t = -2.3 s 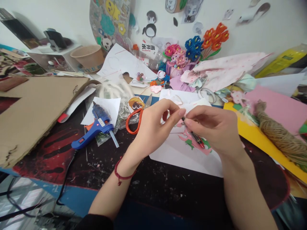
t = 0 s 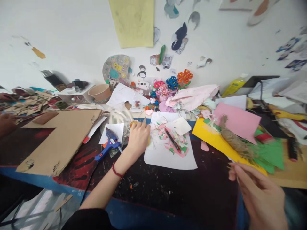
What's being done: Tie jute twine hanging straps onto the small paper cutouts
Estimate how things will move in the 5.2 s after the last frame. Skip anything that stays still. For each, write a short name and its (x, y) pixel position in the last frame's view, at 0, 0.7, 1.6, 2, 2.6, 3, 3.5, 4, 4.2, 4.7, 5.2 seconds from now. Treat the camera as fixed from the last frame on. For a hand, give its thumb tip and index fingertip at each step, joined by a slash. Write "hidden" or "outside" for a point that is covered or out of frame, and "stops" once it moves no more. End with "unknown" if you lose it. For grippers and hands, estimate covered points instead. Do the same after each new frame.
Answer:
short piece of jute twine: (235, 170) (241, 204) (219, 189) (213, 171) (210, 174) (208, 176) (181, 161) (166, 160) (170, 162) (167, 149) (166, 149)
pink cartoon paper cutout: (149, 112) (149, 112) (149, 112) (149, 112) (150, 112) (151, 105) (166, 156) stops
left hand: (148, 130)/(148, 132) (210, 122)/(207, 115) (180, 167)/(177, 169) (173, 167)/(174, 163) (150, 112)/(150, 110) (154, 105)/(152, 102) (158, 143)/(160, 139) (158, 149)/(154, 152) (159, 147)/(157, 150) (166, 148)/(166, 149) (160, 147)/(160, 148)
right hand: (231, 168)/(233, 163) (236, 199)/(234, 193) (215, 183)/(214, 180) (210, 166)/(210, 165) (206, 168)/(207, 167) (205, 168)/(207, 166) (181, 164)/(179, 162) (168, 166)/(165, 161) (171, 166)/(169, 162) (170, 153)/(170, 150) (171, 154)/(169, 151)

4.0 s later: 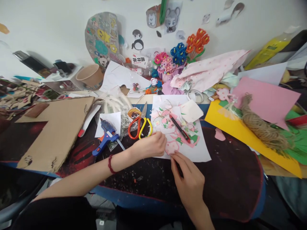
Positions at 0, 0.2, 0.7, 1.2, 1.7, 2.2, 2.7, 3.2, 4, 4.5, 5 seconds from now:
short piece of jute twine: (173, 155) (177, 157) (173, 143) (172, 142) (172, 142) (183, 149) (186, 155) (186, 157) (166, 146) (181, 141) (186, 143)
left hand: (162, 141)/(157, 144) (163, 140)/(161, 142) (173, 143)/(173, 144) (164, 139)/(164, 140) (165, 141)/(165, 141) (163, 139)/(164, 140) (163, 140)/(164, 141) (164, 141)/(165, 142) (161, 145)/(161, 146) (171, 167)/(175, 168) (170, 159)/(173, 159)
right hand: (174, 161)/(171, 156) (179, 162)/(176, 157) (178, 147)/(177, 143) (178, 148)/(175, 144) (177, 147)/(177, 145) (184, 145)/(186, 144) (184, 148)/(185, 153) (183, 151)/(185, 150) (173, 146)/(169, 150) (181, 141)/(181, 141) (185, 142)/(183, 143)

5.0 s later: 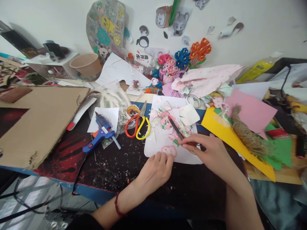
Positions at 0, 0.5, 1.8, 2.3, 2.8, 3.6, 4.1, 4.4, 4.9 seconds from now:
short piece of jute twine: (185, 145) (191, 147) (186, 147) (178, 142) (181, 139) (179, 141) (177, 140) (179, 131) (182, 134)
pink cartoon paper cutout: (169, 151) (169, 151) (162, 143) (165, 137) (170, 140) (169, 143) stops
left hand: (167, 160)/(170, 160) (170, 161)/(172, 159) (155, 140)/(156, 144) (159, 143)/(161, 145) (169, 148)/(169, 155) (169, 149)/(168, 150) (175, 144)/(175, 143) (177, 137)/(173, 140) (178, 139)/(174, 139)
right hand: (184, 144)/(182, 145) (188, 144)/(188, 147) (180, 139)/(177, 141) (174, 133)/(173, 132) (180, 132)/(179, 132) (178, 137)/(176, 137) (179, 135)/(173, 134) (176, 144)/(175, 137) (176, 144)/(171, 143)

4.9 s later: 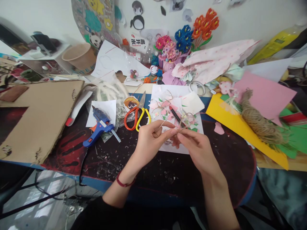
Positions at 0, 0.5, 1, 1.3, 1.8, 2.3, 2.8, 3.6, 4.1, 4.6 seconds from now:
short piece of jute twine: (183, 123) (187, 130) (181, 115) (181, 112) (179, 111) (178, 111) (179, 111) (178, 123) (181, 123) (181, 124)
pink cartoon paper cutout: (169, 141) (169, 141) (169, 141) (169, 141) (169, 141) (169, 141) (169, 141) (171, 128) stops
left hand: (178, 130)/(174, 129) (187, 135)/(182, 135) (183, 118)/(175, 123) (167, 113)/(168, 120) (162, 123)/(162, 122) (168, 126)/(169, 129) (175, 128)/(169, 135) (167, 129)/(169, 131) stops
right hand: (177, 135)/(171, 134) (178, 135)/(173, 144) (175, 129)/(177, 126) (178, 119)/(179, 122) (177, 117)/(179, 120) (177, 117)/(178, 122) (178, 117)/(179, 122) (173, 126)/(173, 126) stops

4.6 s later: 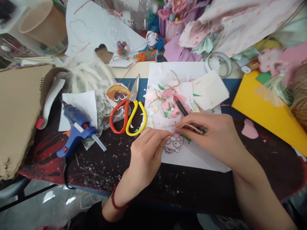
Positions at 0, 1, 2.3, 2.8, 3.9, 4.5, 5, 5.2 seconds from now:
short piece of jute twine: (191, 127) (191, 129) (193, 130) (192, 129) (181, 134) (179, 134) (180, 140) (184, 135)
left hand: (167, 138)/(172, 138) (167, 140)/(174, 139) (168, 140)/(176, 139) (167, 140)/(176, 140) (166, 141)/(173, 140) (164, 146)/(175, 144) (165, 148)/(177, 146) (160, 143)/(168, 142)
right hand: (179, 129)/(179, 132) (178, 128)/(177, 131) (184, 128)/(177, 132) (180, 129)/(176, 127) (174, 139)/(180, 133) (176, 138)/(179, 129) stops

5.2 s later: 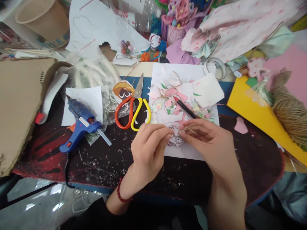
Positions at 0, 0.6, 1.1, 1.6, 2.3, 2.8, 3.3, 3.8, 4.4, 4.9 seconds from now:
short piece of jute twine: (187, 129) (209, 119) (197, 67) (193, 79) (193, 86) (197, 83) (201, 87) (198, 89) (201, 88) (201, 88)
pink cartoon paper cutout: (176, 136) (197, 131) (197, 82) (192, 93) (192, 98) (191, 96) (193, 103) (192, 103) (194, 103) (196, 103)
left hand: (168, 135)/(175, 134) (188, 119)/(182, 117) (190, 71)/(179, 86) (185, 85)/(178, 95) (187, 88)/(176, 99) (184, 82)/(179, 96) (197, 86)/(198, 91) (198, 84)/(196, 91) (200, 85)/(198, 93) (202, 88)/(200, 94)
right hand: (180, 134)/(183, 125) (206, 125)/(215, 115) (204, 69)/(207, 66) (196, 81)/(201, 76) (194, 91)/(202, 80) (196, 88)/(206, 79) (197, 91)/(205, 81) (197, 92)/(206, 83) (200, 91)/(207, 84) (198, 92)/(208, 83)

